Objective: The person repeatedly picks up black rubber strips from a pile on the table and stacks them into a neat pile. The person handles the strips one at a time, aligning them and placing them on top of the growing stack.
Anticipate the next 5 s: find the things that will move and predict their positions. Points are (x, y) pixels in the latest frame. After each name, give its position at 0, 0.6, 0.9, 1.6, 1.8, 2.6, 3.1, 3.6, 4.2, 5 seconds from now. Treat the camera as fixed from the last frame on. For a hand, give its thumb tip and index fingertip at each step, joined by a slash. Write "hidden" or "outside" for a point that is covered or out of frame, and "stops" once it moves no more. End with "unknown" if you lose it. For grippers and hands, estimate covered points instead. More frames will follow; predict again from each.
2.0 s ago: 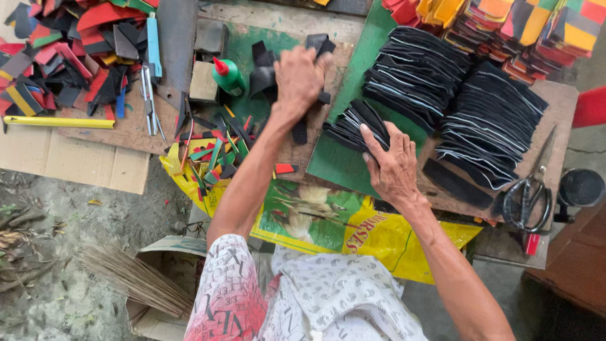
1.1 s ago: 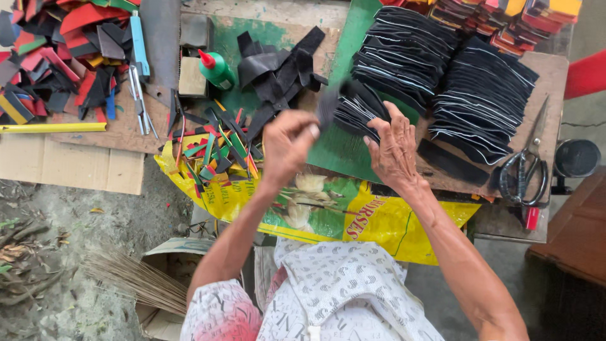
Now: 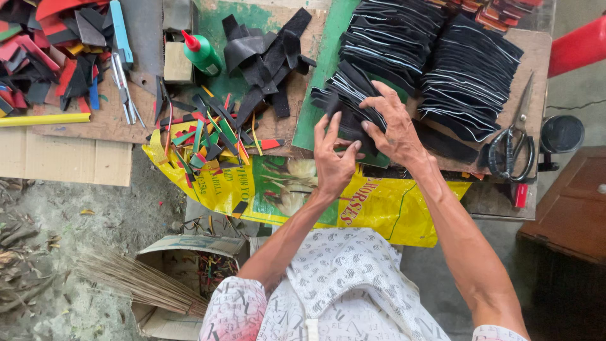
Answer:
small stack of black rubber strips: (352, 93) (351, 90) (350, 88) (349, 95) (352, 95) (357, 94) (358, 95) (374, 104) (385, 84) (390, 83)
left hand: (357, 143)/(341, 111) (344, 109)/(327, 98) (325, 114)/(319, 89) (324, 81)/(335, 75) (324, 90)/(339, 82) (338, 127)/(331, 121) (332, 117)/(334, 87) (349, 126)/(364, 81) (366, 105)/(374, 52) (378, 105)/(382, 59)
right hand: (367, 125)/(364, 105) (364, 127)/(362, 100) (361, 128)/(354, 93) (360, 129)/(360, 84) (357, 124)/(360, 87) (360, 124)/(353, 92) (362, 124)/(351, 96) (375, 126)/(400, 83) (392, 105)/(406, 78) (380, 118)/(396, 76)

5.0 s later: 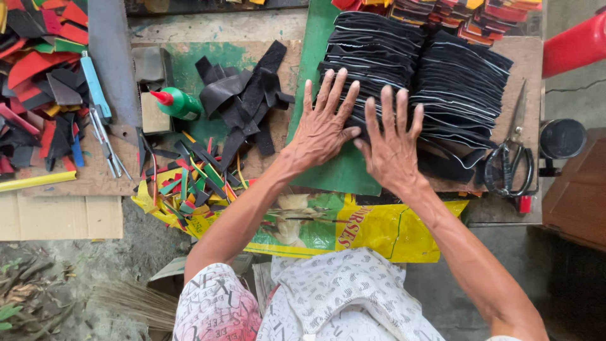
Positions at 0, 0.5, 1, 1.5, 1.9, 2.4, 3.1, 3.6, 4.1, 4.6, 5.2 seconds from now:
small stack of black rubber strips: (365, 109) (361, 117) (348, 125) (348, 125) (348, 125) (348, 125) hidden hidden hidden hidden hidden
black rubber strip: hidden hidden hidden (276, 112) (292, 152) (311, 169) (250, 164) (268, 161) (291, 180) hidden hidden
black rubber strip: (267, 66) (267, 66) (267, 66) (267, 66) (267, 66) (267, 66) (263, 66) (334, 171) (305, 165) (282, 182) (246, 171)
left hand: (356, 129)/(354, 84) (360, 140)/(359, 97) (288, 112)/(281, 84) (269, 111)/(268, 113) (261, 126)/(252, 128) (309, 176)/(298, 171) (261, 173)/(234, 138) (271, 174)/(258, 127) (304, 188)/(293, 145) (284, 200)/(280, 175) (249, 185)/(239, 149)
right hand: (360, 141)/(369, 101) (361, 141)/(368, 106) (355, 151)/(362, 113) (333, 154)/(347, 109) (305, 166)/(302, 155) (315, 180)/(313, 163) (251, 109)/(249, 84) (314, 147)/(312, 121) (300, 157)/(314, 135) (280, 163)/(274, 131) (247, 101)/(238, 89)

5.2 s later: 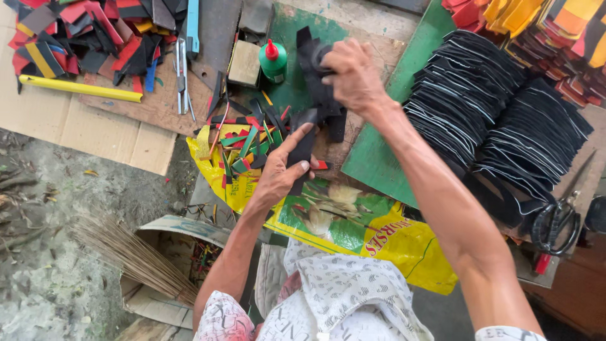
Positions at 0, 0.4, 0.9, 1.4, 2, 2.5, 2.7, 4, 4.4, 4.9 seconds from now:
black rubber strip: (301, 150) (306, 135) hidden hidden hidden hidden hidden hidden hidden hidden
black rubber strip: (324, 59) (351, 158) (326, 164) (290, 153) hidden hidden hidden hidden hidden hidden
black rubber strip: hidden (316, 62) (316, 62) (331, 69) (313, 154) (279, 143) (299, 140) hidden hidden hidden
black rubber strip: hidden hidden hidden (324, 73) (324, 73) (358, 82) (343, 192) (304, 148) (327, 145) hidden
black rubber strip: (320, 120) (320, 120) (320, 120) (320, 120) (320, 120) (320, 120) (320, 120) (353, 120) (351, 145) (342, 147)
left hand: (308, 164)/(310, 125) (303, 113)/(325, 108) (340, 158)/(345, 148) (286, 131)/(295, 137) (320, 152)/(320, 141) (283, 129)/(285, 131) (298, 129)/(302, 135) (312, 145)/(303, 125) (341, 146)/(331, 117) (320, 131)/(324, 121)
right hand: (327, 82)/(325, 67) (353, 167)/(338, 153) (336, 136)/(341, 121) (351, 76)/(348, 74) (331, 124)/(334, 109) (376, 86)/(370, 81) (342, 149)/(343, 138) (354, 162)/(357, 142) (348, 183)/(344, 157) (339, 172)/(342, 136)

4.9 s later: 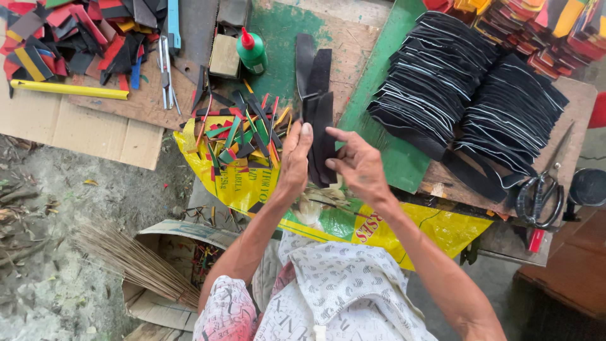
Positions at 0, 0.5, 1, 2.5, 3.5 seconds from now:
black rubber strip: (325, 135) (283, 130) (288, 123) hidden hidden
black rubber strip: (320, 76) (321, 79) (335, 97) (289, 135) hidden
black rubber strip: (304, 68) (304, 68) (304, 68) (335, 78) hidden
left hand: (307, 125)/(311, 115) (285, 129)/(279, 116) (295, 124)/(284, 107) (294, 145)/(290, 120) (398, 170)/(418, 155)
right hand: (327, 163)/(328, 128) (315, 117)/(317, 90) (348, 115)/(352, 93) (355, 94)/(358, 87) (417, 178)/(447, 142)

